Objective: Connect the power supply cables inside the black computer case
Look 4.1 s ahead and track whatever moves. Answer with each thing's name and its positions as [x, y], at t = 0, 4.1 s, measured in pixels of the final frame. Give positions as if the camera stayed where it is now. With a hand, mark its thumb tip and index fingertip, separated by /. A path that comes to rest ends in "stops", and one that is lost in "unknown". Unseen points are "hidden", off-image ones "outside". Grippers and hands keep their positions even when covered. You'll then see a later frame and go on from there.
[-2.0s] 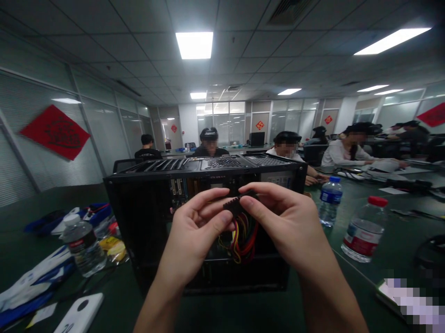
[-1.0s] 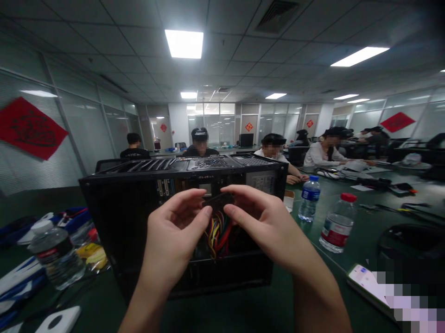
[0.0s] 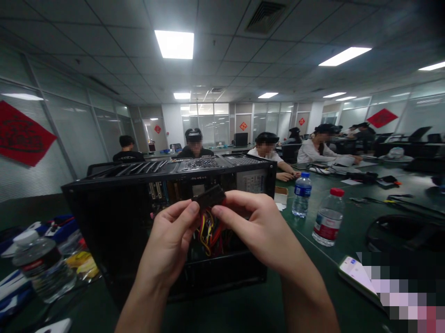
black power connector with multicolored wires: [209, 205] [187, 201]
left hand: [201, 202]/[202, 201] [181, 208]/[179, 204]
right hand: [213, 210]/[211, 222] [149, 306]/[163, 251]

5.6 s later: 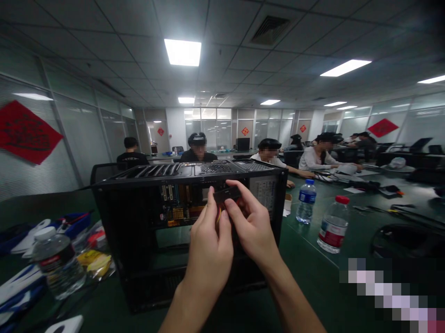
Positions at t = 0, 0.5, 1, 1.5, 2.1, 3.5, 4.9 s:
black power connector with multicolored wires: [225, 197] [208, 230] [209, 232] [210, 232] [210, 230] [213, 229] [215, 231]
left hand: [224, 213]/[215, 187] [200, 225]/[200, 239] [201, 227]/[200, 235] [201, 227]/[198, 230] [202, 225]/[199, 229] [203, 235]/[206, 241] [204, 238]/[206, 240]
right hand: [227, 201]/[225, 183] [217, 217]/[216, 207] [217, 227]/[218, 220] [215, 225]/[216, 219] [214, 225]/[213, 225] unknown

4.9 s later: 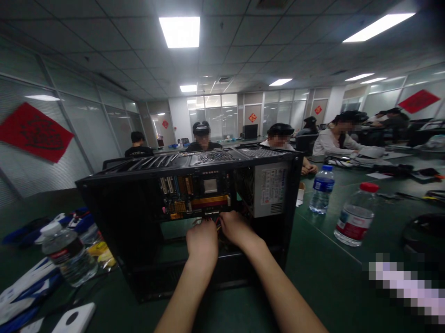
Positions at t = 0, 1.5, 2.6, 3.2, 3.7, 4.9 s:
black power connector with multicolored wires: [218, 224] [214, 227] [214, 225] [215, 222] [215, 223] [211, 230]
left hand: [206, 231]/[209, 233] [206, 222]/[203, 225] [204, 216]/[202, 220] [214, 226]/[205, 226] [213, 228]/[206, 230] [212, 239]/[208, 234]
right hand: [222, 219]/[220, 224] [221, 218]/[221, 224] [222, 216]/[223, 220] [221, 214]/[221, 218] [219, 212]/[219, 216] [211, 210]/[213, 225]

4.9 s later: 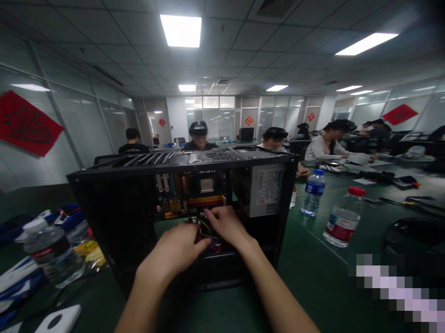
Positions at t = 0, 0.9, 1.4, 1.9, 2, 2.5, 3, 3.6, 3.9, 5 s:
black power connector with multicolored wires: [207, 229] [198, 200] [215, 192] [213, 203] [221, 206] [216, 199] [212, 195] [210, 196] [211, 195] [215, 196]
left hand: [208, 239]/[204, 234] [186, 188]/[196, 182] [208, 203]/[198, 177] [207, 204]/[206, 182] [210, 205]/[209, 182] [209, 205]/[210, 184] [208, 199]/[205, 178] [202, 198]/[200, 177] [202, 197]/[194, 173] [201, 209]/[204, 184]
right hand: [207, 210]/[209, 225] [186, 236]/[190, 241] [214, 212]/[203, 203] [209, 225]/[210, 229] [215, 209]/[218, 222] [214, 201]/[213, 214] [206, 200]/[209, 215] [202, 199]/[206, 216] [203, 199]/[205, 214] [206, 209]/[203, 221]

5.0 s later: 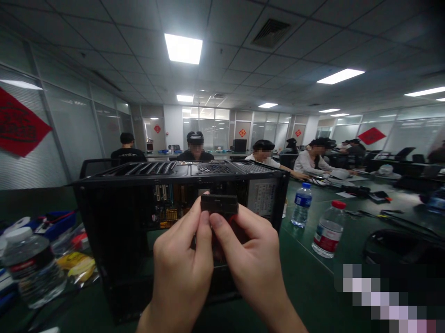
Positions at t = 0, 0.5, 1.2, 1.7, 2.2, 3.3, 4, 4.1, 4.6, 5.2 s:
black power connector with multicolored wires: [219, 206] [220, 206] [230, 210] [248, 216] [234, 214] [227, 210] [205, 239] stops
left hand: [207, 218]/[208, 195] [209, 220]/[210, 195] [202, 223]/[202, 213] [203, 217]/[201, 216] [216, 224]/[221, 224] [212, 233]/[219, 246] [197, 230]/[195, 239] stops
right hand: [212, 218]/[208, 230] [214, 219]/[205, 221] [234, 200]/[226, 209] [267, 191]/[250, 190] [232, 220]/[220, 220] [218, 218]/[217, 234] [210, 222]/[212, 227] [210, 224]/[213, 231] [206, 225]/[210, 235] [208, 227]/[208, 240]

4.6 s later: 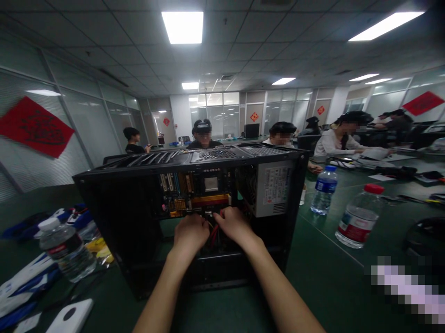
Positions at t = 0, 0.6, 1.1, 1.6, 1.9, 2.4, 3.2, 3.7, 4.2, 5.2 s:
left hand: [206, 221]/[203, 227] [207, 219]/[205, 225] [216, 224]/[210, 229] [207, 229]/[207, 231] [209, 226]/[209, 229] [209, 227]/[210, 230] [204, 215]/[205, 220] [205, 215]/[203, 219] [208, 213]/[203, 220] [209, 211]/[204, 223]
right hand: [215, 214]/[219, 223] [216, 215]/[217, 229] [217, 213]/[215, 226] [215, 215]/[215, 226] [215, 214]/[215, 225] [215, 214]/[215, 225] [220, 219]/[219, 223] [223, 221]/[219, 223] [223, 218]/[222, 221] [215, 227]/[216, 232]

